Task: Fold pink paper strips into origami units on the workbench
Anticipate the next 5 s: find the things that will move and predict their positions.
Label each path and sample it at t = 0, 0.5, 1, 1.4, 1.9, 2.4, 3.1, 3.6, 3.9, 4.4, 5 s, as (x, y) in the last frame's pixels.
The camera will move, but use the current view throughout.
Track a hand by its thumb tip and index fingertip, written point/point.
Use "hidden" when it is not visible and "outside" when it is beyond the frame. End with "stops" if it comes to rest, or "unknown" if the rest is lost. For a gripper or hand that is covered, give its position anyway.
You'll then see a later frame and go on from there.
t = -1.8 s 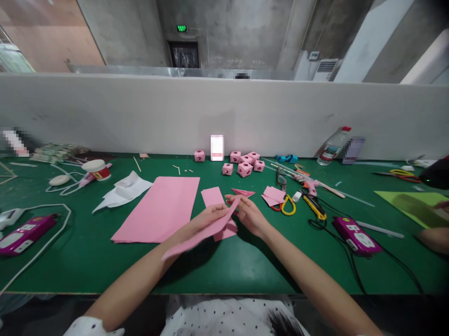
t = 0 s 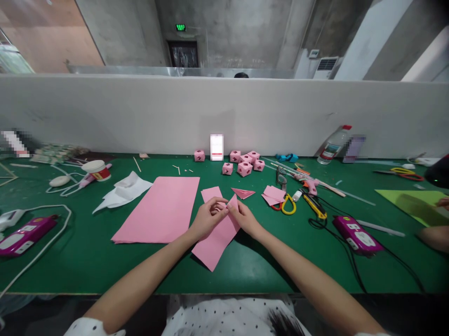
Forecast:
pink paper strip: (217, 236) (216, 237) (215, 239) (214, 240) (213, 242) stops
right hand: (228, 204)/(225, 205) (233, 202)/(230, 205) (235, 201)/(233, 203) (237, 200)/(234, 200) (233, 201)/(232, 202) (237, 199)/(235, 200) (237, 199)/(236, 200) (237, 199)/(235, 199) (236, 201)/(235, 201) (237, 200)/(236, 201) (233, 205)/(233, 207)

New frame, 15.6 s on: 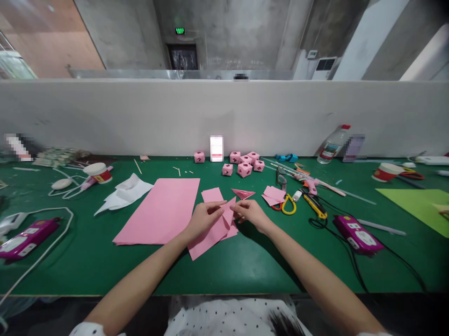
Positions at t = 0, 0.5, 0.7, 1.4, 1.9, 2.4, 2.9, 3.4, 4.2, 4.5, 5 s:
pink paper strip: (211, 233) (213, 232) (213, 231) (215, 230) (217, 226) (216, 226) (214, 231) (213, 233) (214, 237) (215, 240) (216, 240)
left hand: (225, 209)/(227, 202) (225, 210)/(227, 202) (224, 209)/(227, 201) (224, 210)/(225, 203) (224, 209)/(225, 201) (224, 208)/(224, 201) (225, 208)/(225, 206) (226, 208)/(226, 207) (229, 213)/(230, 215) stops
right hand: (231, 206)/(232, 211) (230, 206)/(233, 210) (230, 207)/(233, 212) (231, 205)/(234, 211) (232, 202)/(233, 207) (232, 203)/(232, 207) (230, 206)/(232, 210) (228, 206)/(234, 213) (235, 200)/(233, 201) (238, 198)/(240, 207) (239, 196)/(237, 208)

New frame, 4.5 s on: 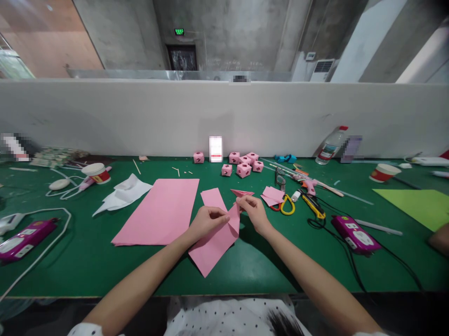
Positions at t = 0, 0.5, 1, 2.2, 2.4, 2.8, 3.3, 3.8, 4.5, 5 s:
pink paper strip: (215, 241) (215, 241) (216, 240) (219, 236) (222, 236) (223, 236) (222, 237) (222, 238) (215, 186) (215, 186)
left hand: (230, 217)/(230, 220) (229, 216)/(229, 218) (227, 211)/(225, 216) (223, 206)/(223, 210) (224, 208)/(223, 211) (224, 209)/(223, 211) (224, 207)/(221, 210) (226, 199)/(221, 207) (213, 169)/(211, 174) (214, 172)/(211, 177)
right hand: (237, 199)/(239, 208) (238, 197)/(236, 208) (229, 207)/(232, 211) (230, 208)/(231, 212) (230, 208)/(233, 212) (229, 209)/(234, 213) (229, 208)/(232, 214) (222, 207)/(227, 214) (216, 173)/(218, 179) (217, 175)/(220, 181)

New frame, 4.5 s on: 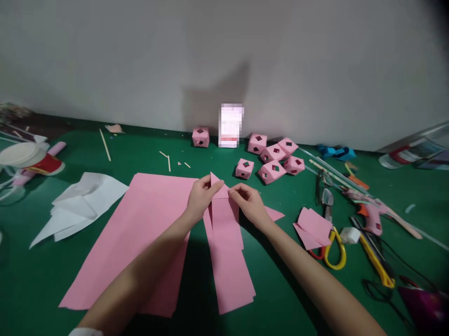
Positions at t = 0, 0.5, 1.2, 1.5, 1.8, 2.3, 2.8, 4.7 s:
pink paper strip: (226, 215) (226, 207) (225, 206) (225, 208) (224, 214) (224, 216) (225, 227) (247, 260)
dark-framed eyeglasses: (325, 194) (325, 194) (325, 194) (325, 194) (325, 194) (325, 194) (330, 188) outside
left hand: (225, 181)/(220, 186) (225, 181)/(220, 187) (224, 179)/(221, 185) (224, 180)/(221, 185) (227, 183)/(221, 189) (227, 185)/(223, 187) (234, 195)/(230, 171) outside
right hand: (230, 189)/(231, 195) (231, 189)/(234, 197) (232, 189)/(235, 197) (233, 190)/(237, 199) (233, 192)/(238, 200) (288, 190)/(286, 188) (330, 201)/(329, 198) unknown

